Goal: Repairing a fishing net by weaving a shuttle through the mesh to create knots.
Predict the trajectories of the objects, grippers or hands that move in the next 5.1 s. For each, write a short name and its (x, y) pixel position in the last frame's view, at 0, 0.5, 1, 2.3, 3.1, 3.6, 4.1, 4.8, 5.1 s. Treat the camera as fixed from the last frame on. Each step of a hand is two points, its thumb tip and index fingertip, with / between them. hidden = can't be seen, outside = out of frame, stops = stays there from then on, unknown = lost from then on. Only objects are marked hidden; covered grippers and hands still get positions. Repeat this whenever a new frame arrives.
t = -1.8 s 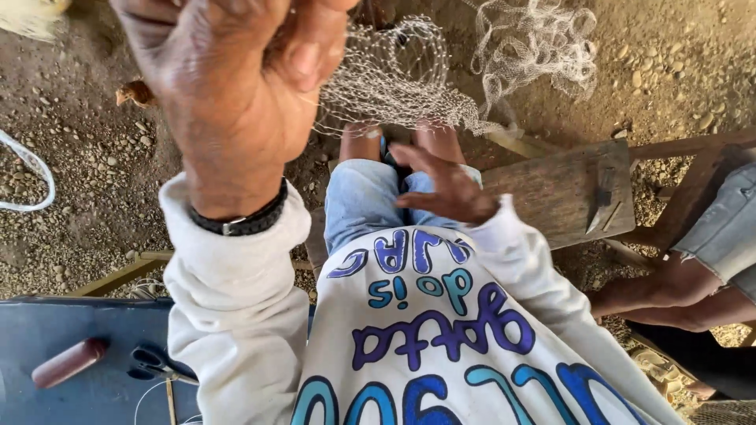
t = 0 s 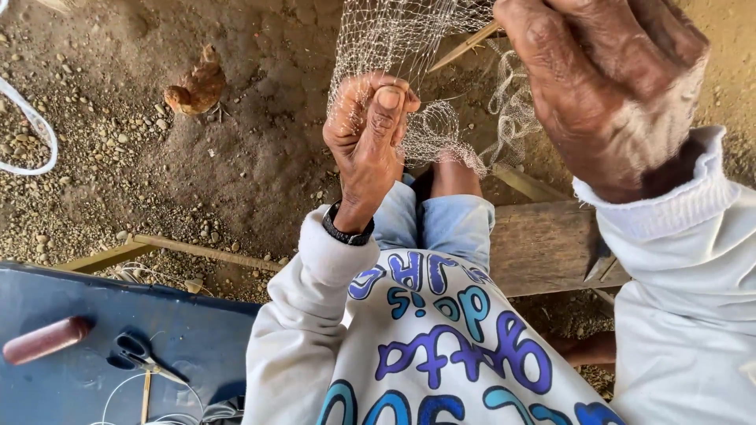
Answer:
white mesh fishing net: (396, 59) (402, 63) (421, 74) (446, 76) (449, 89) (449, 95) (460, 105) (460, 110) (462, 113)
wooden netting shuttle with white line: (467, 46) (463, 64) (461, 73) (477, 159) (587, 272) hidden hidden (430, 257) (431, 257)
left hand: (390, 99)/(399, 86) (402, 100)/(409, 90) (444, 117)/(443, 108) (465, 133)/(469, 124) (442, 123)/(459, 125) (454, 135)/(463, 130) (471, 154)/(470, 140) (462, 162)/(463, 148) (461, 158)/(464, 144)

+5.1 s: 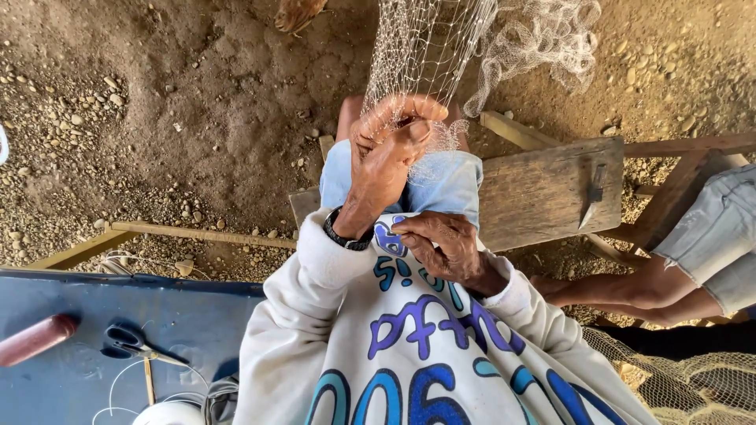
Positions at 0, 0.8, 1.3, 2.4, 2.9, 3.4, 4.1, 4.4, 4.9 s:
white mesh fishing net: (428, 65) (425, 60) (416, 50) (415, 40) (421, 40) (421, 41) (428, 42) (427, 42) (441, 45)
wooden netting shuttle with white line: (408, 235) (407, 231) (498, 92) (437, 96) (516, 99) (576, 98) (515, 64) (500, 117) (462, 207)
left hand: (430, 122)/(434, 103) (426, 107)/(435, 99) (433, 97)/(420, 105) (434, 95)/(438, 89) (441, 93)/(434, 91) (439, 97)/(427, 96) (444, 98)/(434, 103) (444, 92)/(435, 96) (453, 93)/(457, 95)
right hand: (404, 233)/(392, 226) (406, 229)/(391, 224) (508, 78)/(495, 83) (440, 81)/(444, 71) (505, 148)/(493, 140) (506, 171)/(521, 150) (484, 104)/(483, 102) (470, 183)/(466, 174) (461, 287)/(442, 279)

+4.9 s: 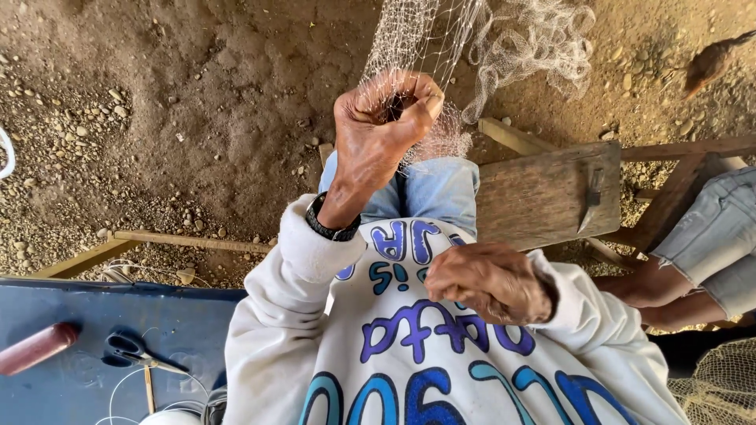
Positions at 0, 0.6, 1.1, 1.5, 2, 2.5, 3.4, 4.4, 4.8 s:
white mesh fishing net: (425, 53) (445, 69) (414, 57) (432, 61) (411, 55) (416, 46) (418, 44) (409, 47) (419, 57)
wooden netting shuttle with white line: (451, 209) (423, 285) (516, 270) (455, 270) (461, 193) (468, 94) (539, 111) (440, 318) (481, 260)
left hand: (438, 98)/(442, 100) (406, 116)/(420, 133) (408, 113)/(427, 85) (411, 138)/(413, 91) (398, 126)/(387, 93) (424, 124)/(416, 121) (399, 105)/(402, 91) (427, 106)/(422, 81) (428, 124)/(419, 103)
right hand: (452, 287)/(433, 279) (410, 259)/(389, 268) (524, 238)/(489, 217) (453, 264)/(436, 241) (503, 172)/(465, 159) (486, 70)/(479, 69) (522, 180)/(617, 171) (437, 315)/(422, 296) (396, 293)/(389, 274)

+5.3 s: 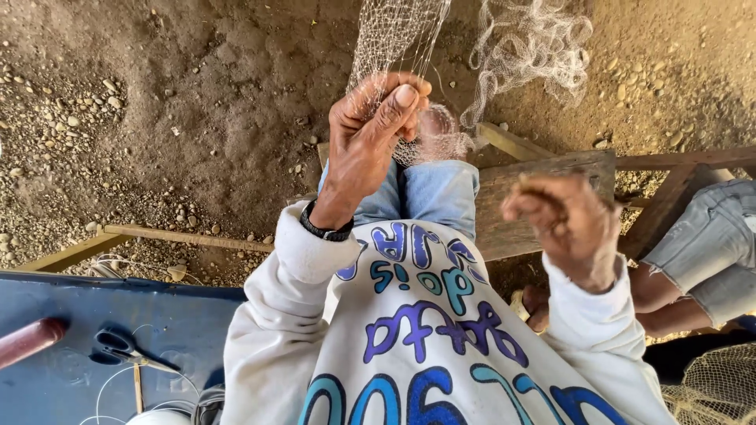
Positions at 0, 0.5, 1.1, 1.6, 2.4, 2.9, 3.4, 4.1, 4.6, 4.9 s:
white mesh fishing net: (404, 53) (433, 60) (445, 68) (450, 65) (418, 62) (426, 61) (427, 59) (441, 58) (431, 60) (440, 53)
wooden netting shuttle with white line: (537, 207) (462, 178) (461, 148) (471, 141) (501, 146) (515, 148) (475, 152) (469, 98) (571, 40) (595, 100)
left hand: (408, 92)/(423, 80) (433, 111)/(447, 101) (441, 141)/(453, 118) (462, 131)/(468, 113) (423, 119)/(431, 114) (438, 119)/(446, 107) (443, 124)/(451, 104) (452, 121)/(452, 113) (443, 126)/(448, 110) (441, 128)/(448, 112)
right hand: (497, 237)/(489, 230) (467, 162)/(461, 159) (524, 66)/(508, 74) (521, 196)/(470, 191) (528, 232)/(467, 240) (518, 164)/(519, 159) (479, 154)/(476, 145) (511, 209)/(501, 192) outside unknown

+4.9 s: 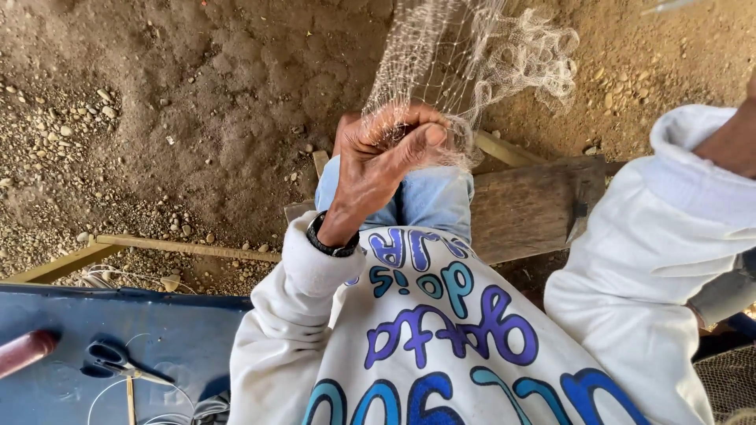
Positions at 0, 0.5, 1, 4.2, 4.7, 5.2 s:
white mesh fishing net: (437, 65) (451, 70) (446, 74) (423, 64) (458, 64) (486, 78)
wooden netting shuttle with white line: (585, 108) (640, 232) (458, 268) hidden hidden hidden
left hand: (439, 136)/(446, 120) (463, 135)/(458, 109) (452, 131)/(448, 122) (413, 118)/(426, 116) (447, 132)/(453, 127) (460, 180)/(460, 144)

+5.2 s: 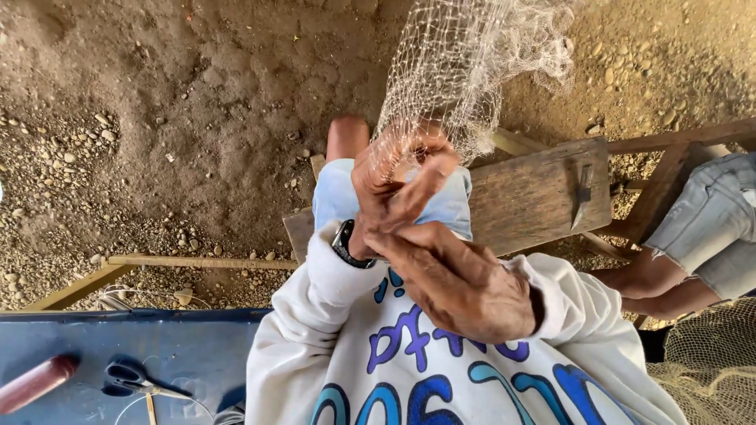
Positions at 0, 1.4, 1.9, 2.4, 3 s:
white mesh fishing net: (455, 77) (439, 69) (424, 72) (384, 57) (380, 59)
wooden netting shuttle with white line: hidden (518, 251) (582, 311) (622, 163) (527, 24)
left hand: (438, 183)/(435, 147) (431, 134)/(436, 114) (425, 137)/(434, 118) (389, 107)/(398, 92) (384, 118)/(393, 106)
right hand: (415, 275)/(380, 239) (568, 345)/(555, 321) (699, 393)/(669, 381) (741, 79)/(731, 79) (476, 33)/(471, 50)

